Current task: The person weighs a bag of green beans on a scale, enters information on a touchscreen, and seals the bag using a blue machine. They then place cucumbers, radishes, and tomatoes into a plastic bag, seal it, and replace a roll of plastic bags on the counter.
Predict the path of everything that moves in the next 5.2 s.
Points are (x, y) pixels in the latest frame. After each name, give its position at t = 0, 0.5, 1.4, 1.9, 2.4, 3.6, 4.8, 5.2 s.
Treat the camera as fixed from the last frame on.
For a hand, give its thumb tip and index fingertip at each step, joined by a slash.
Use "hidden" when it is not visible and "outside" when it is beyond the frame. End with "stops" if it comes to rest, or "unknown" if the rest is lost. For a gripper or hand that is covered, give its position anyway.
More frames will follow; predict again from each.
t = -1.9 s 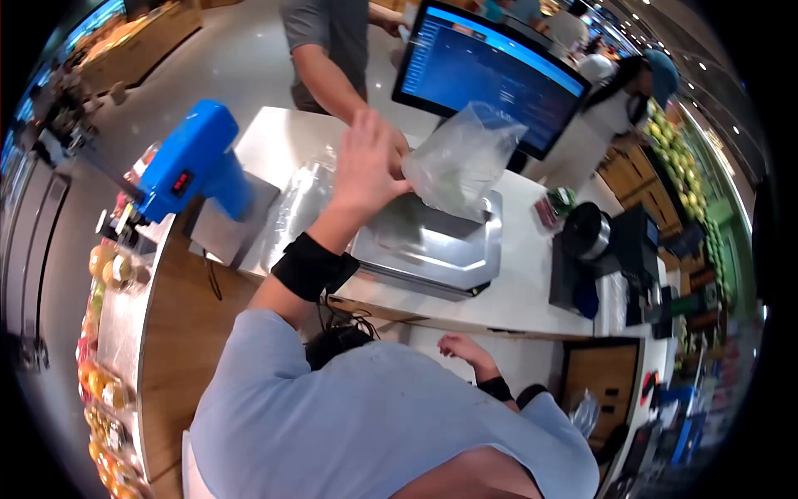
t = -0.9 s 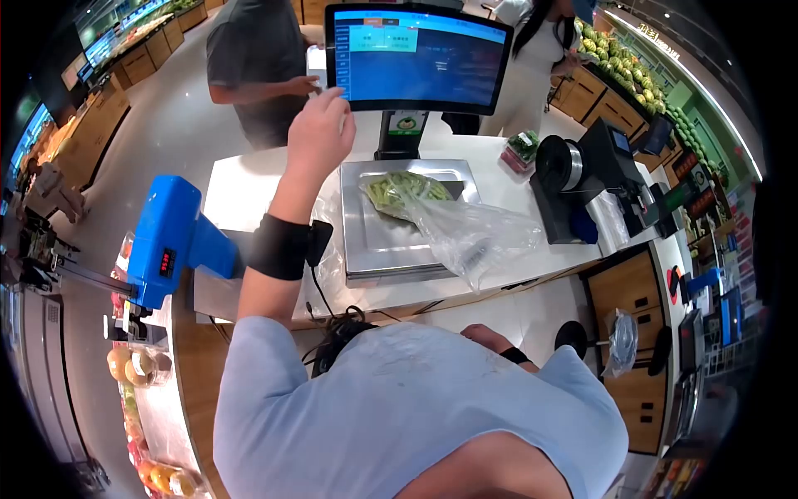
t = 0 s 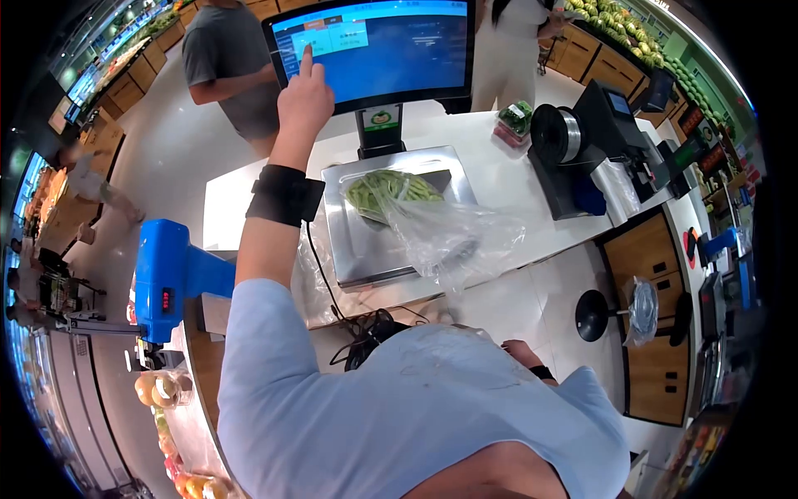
clear bag of light green bean pods: (401, 203) (401, 203) (421, 197) (383, 192) (397, 209) (435, 315) (211, 376) (203, 372)
small white price label: hidden hidden (485, 251) (505, 231) (527, 208) hidden hidden hidden
left hand: (323, 86)/(317, 74) (352, 236)/(347, 205) (447, 205)/(441, 177) (391, 163)/(383, 156) (370, 129)/(384, 158) (401, 230)/(396, 220) (151, 361)/(145, 371) (134, 349)/(131, 357)
right hand: (503, 341)/(501, 345) (512, 312)/(510, 317) (487, 253)/(489, 245) (480, 250)/(482, 248) (528, 206)/(528, 204) (483, 257)/(451, 231) (173, 369)/(181, 369) (177, 354)/(176, 352)

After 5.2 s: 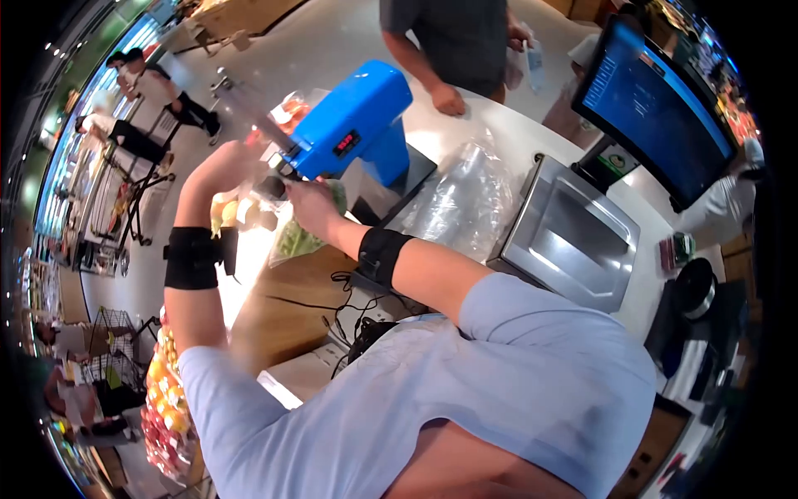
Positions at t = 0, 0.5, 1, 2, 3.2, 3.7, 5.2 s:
clear bag of light green bean pods: (303, 228) (307, 219) (392, 248) (528, 102) hidden hidden hidden
clear bag of long green vegetables: hidden hidden hidden hidden (545, 126) (545, 183) (599, 261)
left hand: (266, 161)/(252, 166) (262, 163)/(254, 171) (371, 146)/(360, 172) (513, 67)/(499, 73) (560, 138)/(530, 120) (540, 150)/(543, 168) (643, 121)/(640, 104)
right hand: (296, 196)/(296, 193) (291, 186)/(289, 192) (388, 196)/(383, 202) (606, 247)/(603, 247) (559, 315)/(554, 307) (588, 322)/(582, 316) (610, 333)/(605, 328)

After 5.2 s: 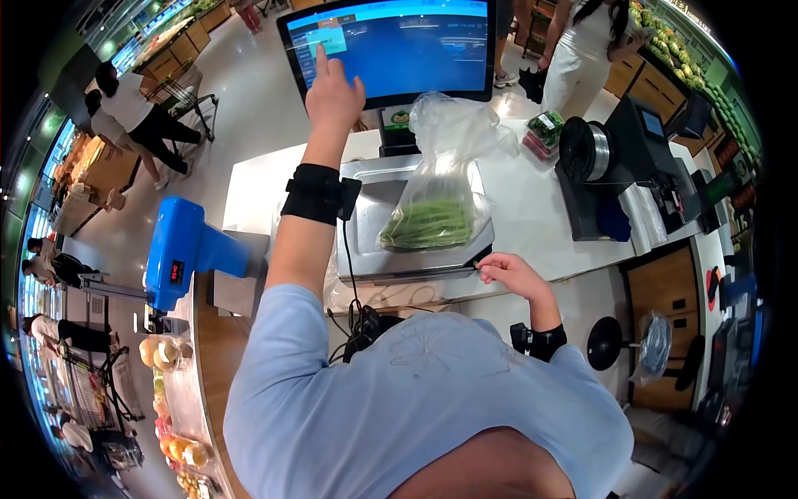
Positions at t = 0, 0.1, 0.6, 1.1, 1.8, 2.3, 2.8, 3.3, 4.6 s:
clear bag of long green vegetables: (433, 212) (433, 212) (433, 212) (448, 221) (437, 174) (464, 175) (473, 187) (467, 257) (202, 354)
small white price label: hidden hidden hidden (492, 268) (517, 263) (508, 177) (515, 197) (476, 286) hidden
left hand: (356, 76)/(341, 67) (358, 78)/(342, 68) (420, 178)/(395, 149) (474, 195)/(460, 170) (395, 130)/(409, 141) (421, 135)/(448, 143) (429, 138)/(462, 131) (460, 163)/(464, 165) (159, 332)/(151, 336)
right hand: (484, 267)/(478, 266) (485, 267)/(478, 266) (508, 268)/(507, 265) (489, 265)/(495, 258) (515, 256)/(515, 258) (501, 184)/(513, 173) (525, 183)/(526, 155) (501, 188)/(455, 185) (173, 330)/(176, 332)

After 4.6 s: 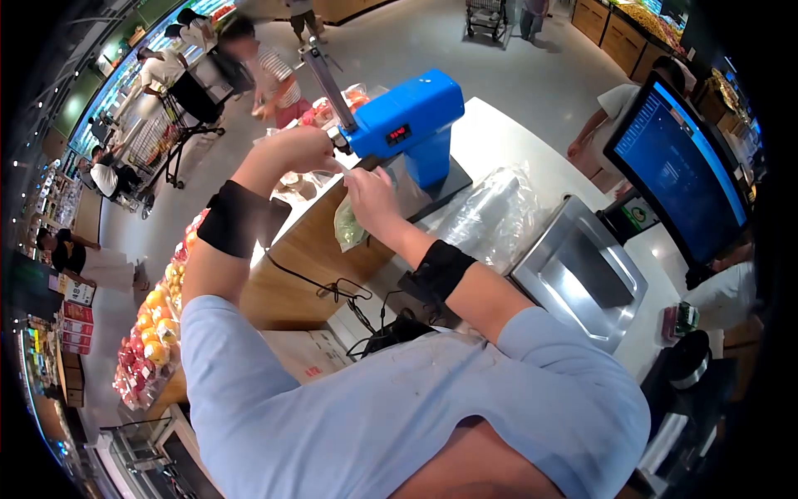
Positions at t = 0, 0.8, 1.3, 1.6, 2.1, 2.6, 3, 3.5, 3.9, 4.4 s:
clear bag of long green vegetables: (352, 221) (327, 189) (342, 213) (437, 218) (567, 171) (629, 136) hidden hidden hidden hidden
left hand: (338, 167)/(319, 160) (328, 135)/(312, 139) (333, 144)/(327, 143) (462, 144)/(444, 157) (587, 131)/(573, 127) (629, 282)/(624, 278) (580, 378)/(572, 373) (588, 397)/(586, 399) (577, 379)/(572, 385) (552, 344)/(550, 352)
right hand: (348, 177)/(347, 180) (336, 159)/(335, 161) (347, 176)/(344, 182) (451, 178)/(450, 178) (600, 258)/(608, 254) (601, 318)/(601, 320) (575, 383)/(571, 385) (586, 403)/(586, 394) (578, 388)/(574, 378) (556, 355)/(550, 343)

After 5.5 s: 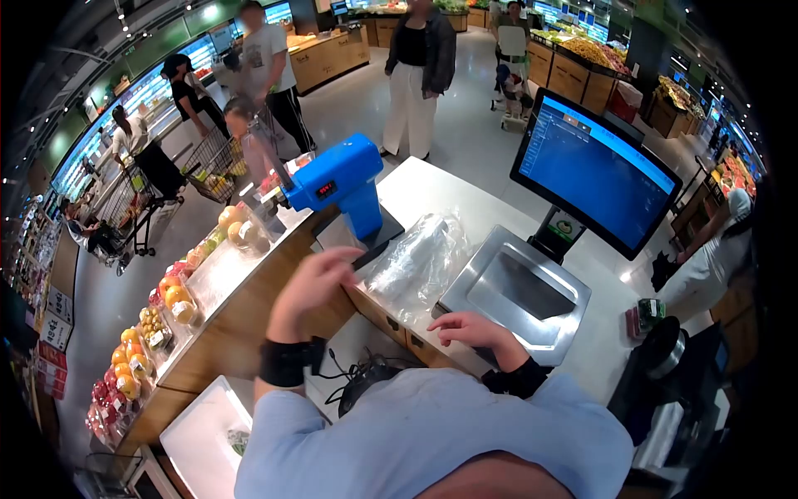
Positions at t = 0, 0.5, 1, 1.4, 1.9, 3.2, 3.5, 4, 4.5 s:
right hand: (441, 333)/(430, 328) (392, 345)/(383, 346) (371, 347)/(364, 347) (393, 334)/(386, 335) (374, 322)/(373, 324) (467, 341)/(460, 339) (481, 349)/(474, 344) (457, 343)/(448, 337) (433, 344)/(423, 341)

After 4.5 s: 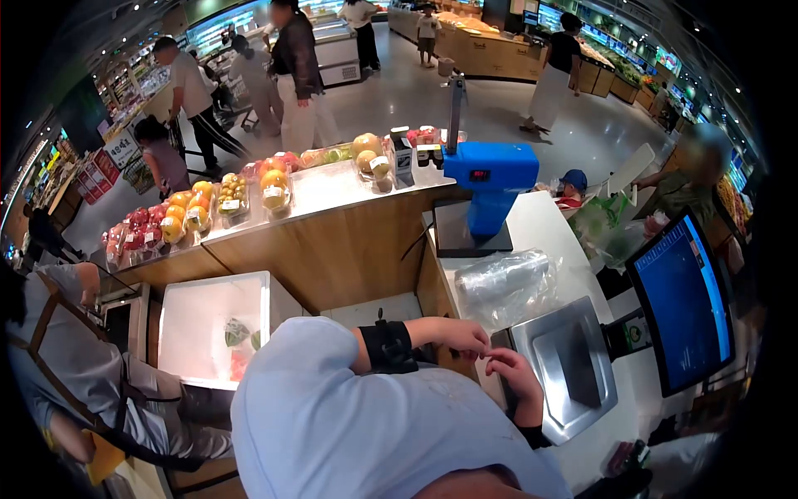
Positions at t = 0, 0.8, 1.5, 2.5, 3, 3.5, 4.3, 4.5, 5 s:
clear bag of dark green vegetables: hidden (602, 278) (593, 276) (586, 267) (590, 376) (595, 393) (597, 380) stops
left hand: (484, 347)/(479, 355) (555, 288)/(548, 291) (614, 270)/(615, 249) (590, 223)/(596, 225) (605, 319)/(612, 322) (607, 391)/(614, 371) (669, 282)/(673, 271) (669, 282)/(673, 270) (587, 351)/(585, 351)
right hand: (492, 361)/(485, 354) (509, 405)/(505, 395) (511, 406)/(516, 395) (515, 393)/(516, 383) (519, 426)/(520, 414) (520, 437)/(520, 425) (521, 439)/(521, 430) (523, 441)/(522, 432) (530, 452)/(528, 449)

